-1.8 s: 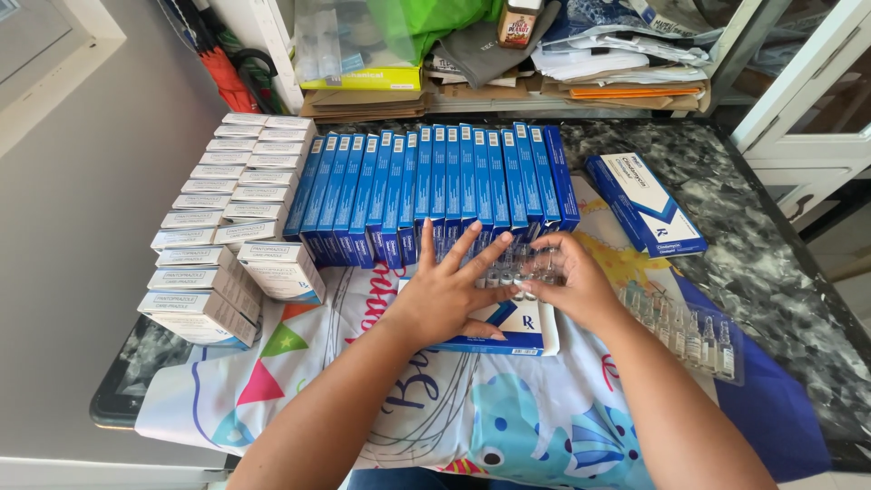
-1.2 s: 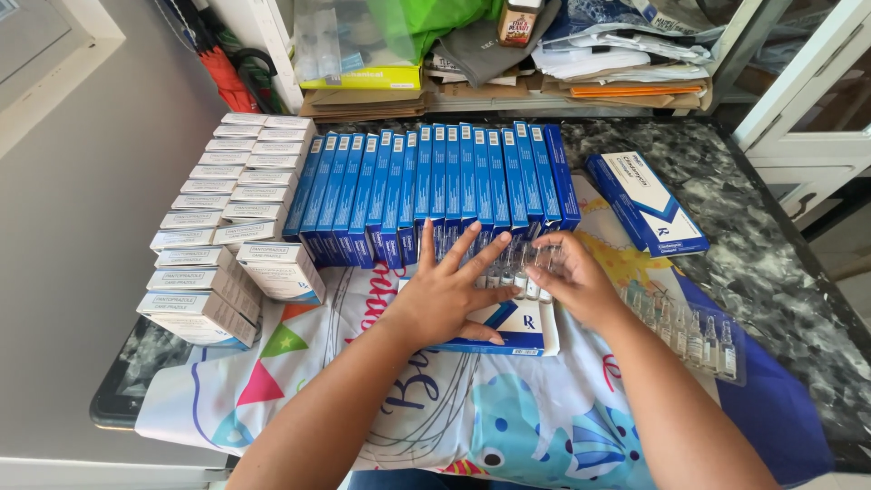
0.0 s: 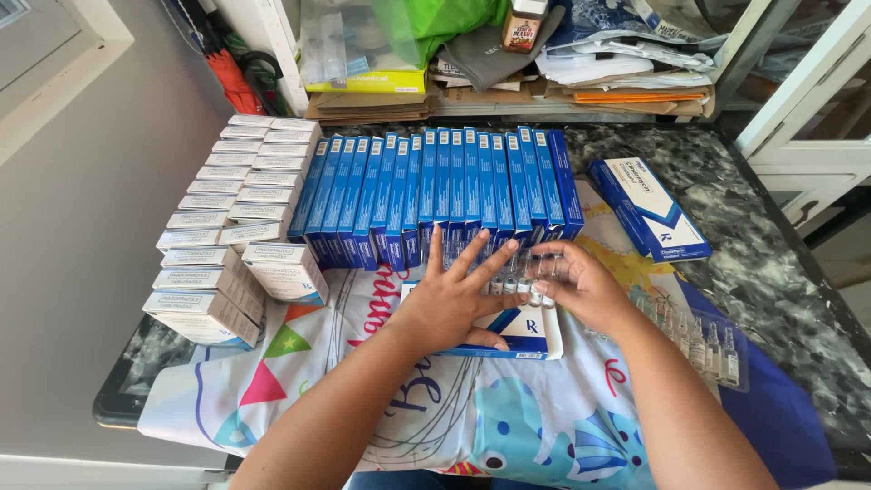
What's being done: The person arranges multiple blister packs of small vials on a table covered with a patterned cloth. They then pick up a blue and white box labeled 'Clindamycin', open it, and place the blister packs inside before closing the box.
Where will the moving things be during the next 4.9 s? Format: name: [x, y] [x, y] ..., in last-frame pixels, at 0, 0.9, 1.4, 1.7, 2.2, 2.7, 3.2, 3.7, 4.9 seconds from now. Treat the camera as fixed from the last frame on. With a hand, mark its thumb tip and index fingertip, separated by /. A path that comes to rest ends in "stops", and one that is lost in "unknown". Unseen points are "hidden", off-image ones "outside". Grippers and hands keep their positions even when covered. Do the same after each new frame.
left hand: [506, 354]/[522, 297] [503, 343]/[510, 293] [496, 347]/[508, 293] [499, 348]/[514, 293] [496, 348]/[513, 294] [495, 306]/[483, 229] [496, 310]/[476, 241] [495, 295]/[476, 243] [475, 288]/[477, 247]

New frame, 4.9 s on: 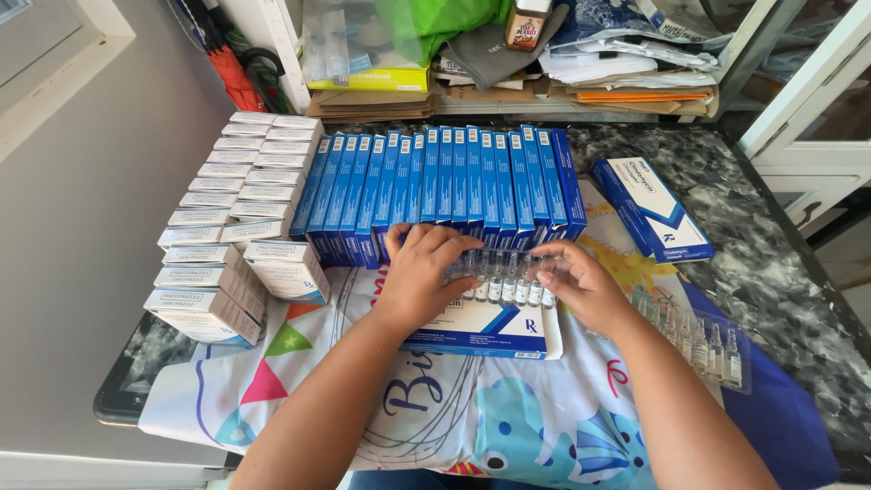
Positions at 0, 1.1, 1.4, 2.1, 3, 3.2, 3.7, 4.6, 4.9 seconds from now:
left hand: [476, 286]/[479, 245] [465, 289]/[469, 241] [453, 276]/[461, 228] [450, 283]/[448, 243] [432, 283]/[447, 243] [434, 282]/[449, 242] [437, 265]/[447, 247] [440, 268]/[450, 253] [443, 273]/[451, 256]
right hand: [540, 277]/[533, 256] [541, 276]/[534, 255] [542, 276]/[534, 255] [542, 275]/[535, 254] [542, 275]/[535, 256] [543, 276]/[536, 255] [560, 267]/[552, 238] [516, 274]/[545, 235] [497, 287]/[525, 242]

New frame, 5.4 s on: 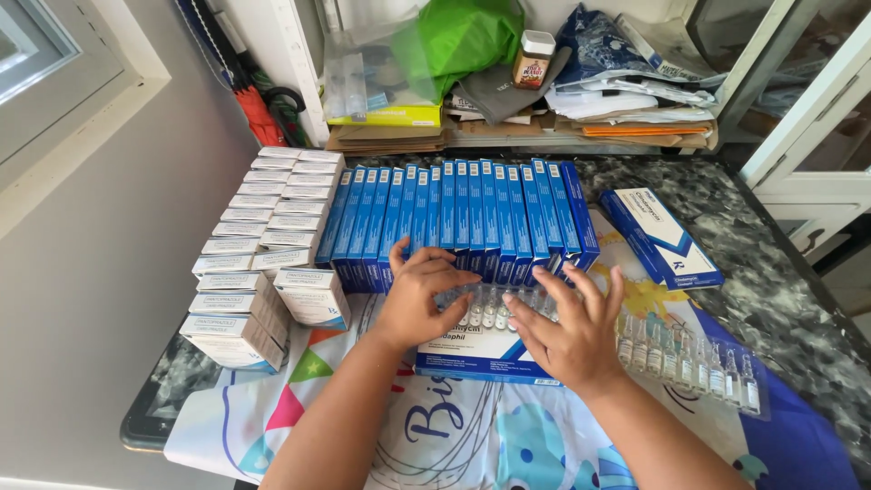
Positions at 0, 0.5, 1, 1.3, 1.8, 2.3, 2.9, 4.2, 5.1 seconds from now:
clear blister pack of vials: [498, 308] [495, 308] [496, 308] [503, 309] [513, 309] [537, 298] [589, 264] [548, 262] [523, 195]
blue and white Clindamycin box: [491, 348] [491, 348] [491, 348] [491, 348] [491, 348] [491, 348] [504, 344] [515, 308] [515, 308]
left hand: [467, 302]/[475, 283] [460, 306]/[478, 285] [455, 304]/[478, 285] [473, 311]/[478, 283] [484, 328]/[486, 272] [505, 344]/[501, 285] [497, 383]/[509, 316] [492, 284]/[478, 237] [500, 217]/[475, 191]
right hand: [512, 322]/[508, 301] [494, 348]/[487, 307] [481, 359]/[466, 314] [527, 304]/[547, 261] [556, 306]/[560, 283] [584, 293]/[579, 285] [647, 265]/[638, 252] [611, 264]/[607, 249] [574, 200]/[588, 167]

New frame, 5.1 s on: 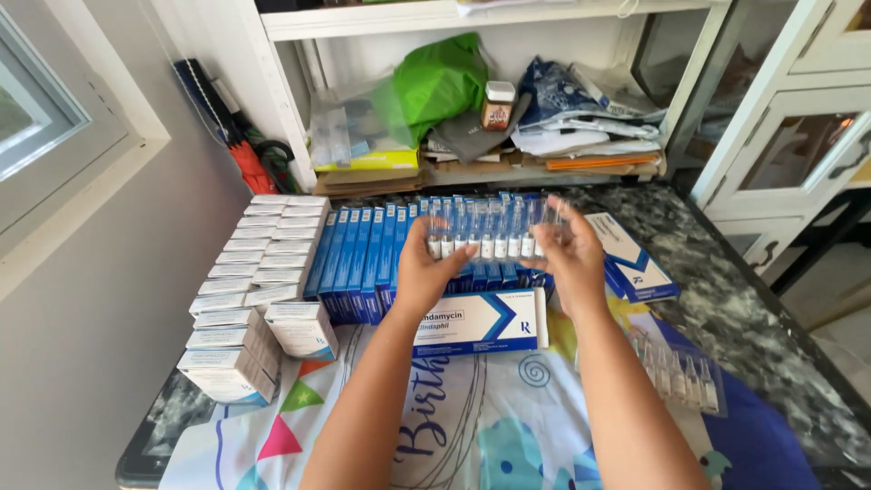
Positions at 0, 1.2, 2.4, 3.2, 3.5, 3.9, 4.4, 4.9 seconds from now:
left hand: [472, 250]/[448, 228] [467, 258]/[448, 240] [463, 261]/[452, 239] [455, 265]/[457, 235] [454, 254]/[457, 235] [457, 252]/[457, 238] [462, 254]/[457, 239] [443, 252]/[454, 230]
right hand: [538, 232]/[549, 201] [519, 260]/[548, 214] [528, 259]/[554, 214] stops

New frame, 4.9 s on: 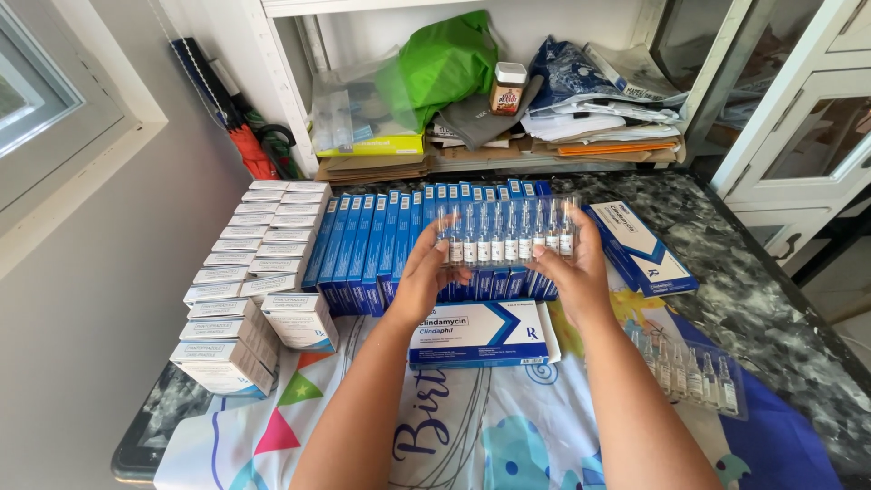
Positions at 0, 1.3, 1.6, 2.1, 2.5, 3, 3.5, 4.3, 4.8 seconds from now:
left hand: [443, 243]/[455, 219] [463, 248]/[457, 222] [462, 248]/[456, 223] [472, 258]/[455, 225] stops
right hand: [538, 247]/[565, 207] [535, 249]/[561, 208] [534, 249]/[561, 208] [532, 250]/[558, 210] [531, 250]/[558, 210] [532, 251]/[556, 210] [568, 236]/[557, 205] [566, 238]/[558, 208] [558, 237]/[557, 209]

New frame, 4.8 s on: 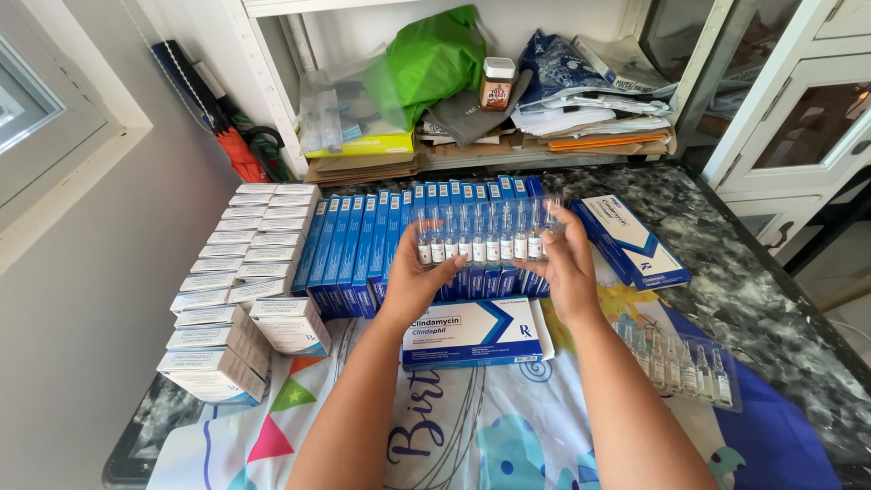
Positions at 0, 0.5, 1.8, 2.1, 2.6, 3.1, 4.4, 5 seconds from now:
clear blister pack of vials: [486, 231] [486, 231] [489, 234] [492, 234] [488, 236] [487, 236] [562, 210] [557, 212]
left hand: [464, 259]/[442, 226] [463, 259]/[442, 226] [466, 262]/[446, 227] [467, 262]/[447, 228] [475, 264]/[445, 231] [478, 257]/[431, 236] [508, 375]/[510, 330] [495, 381]/[493, 308]
right hand: [549, 233]/[548, 206] [536, 238]/[547, 207] [514, 248]/[548, 208] [501, 255]/[551, 211] [498, 256]/[548, 212] [498, 256]/[551, 210] [638, 221]/[609, 212] [633, 221]/[606, 214]

